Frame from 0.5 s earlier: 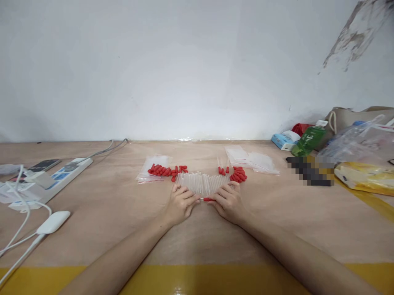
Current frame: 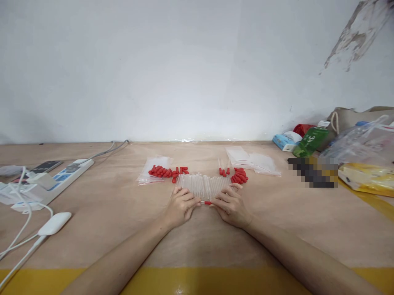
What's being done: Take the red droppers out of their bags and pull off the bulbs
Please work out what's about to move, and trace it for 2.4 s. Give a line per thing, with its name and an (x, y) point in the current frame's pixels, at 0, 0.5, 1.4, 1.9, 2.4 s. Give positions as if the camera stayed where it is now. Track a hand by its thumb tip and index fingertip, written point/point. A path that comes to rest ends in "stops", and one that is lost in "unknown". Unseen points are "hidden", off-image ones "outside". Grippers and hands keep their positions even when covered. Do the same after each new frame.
red rubber bulb: (208, 202) (211, 202) (239, 165) (239, 169) hidden
clear glass dropper tube: (201, 202) (201, 202) (213, 189) hidden hidden
left hand: (199, 203)/(202, 202) (196, 203)/(198, 202) (215, 192)/(217, 191) (195, 195)/(195, 188) (187, 192)/(189, 188)
right hand: (214, 203)/(212, 204) (218, 201)/(214, 202) (242, 164)/(242, 165) (242, 161)/(242, 165) unknown

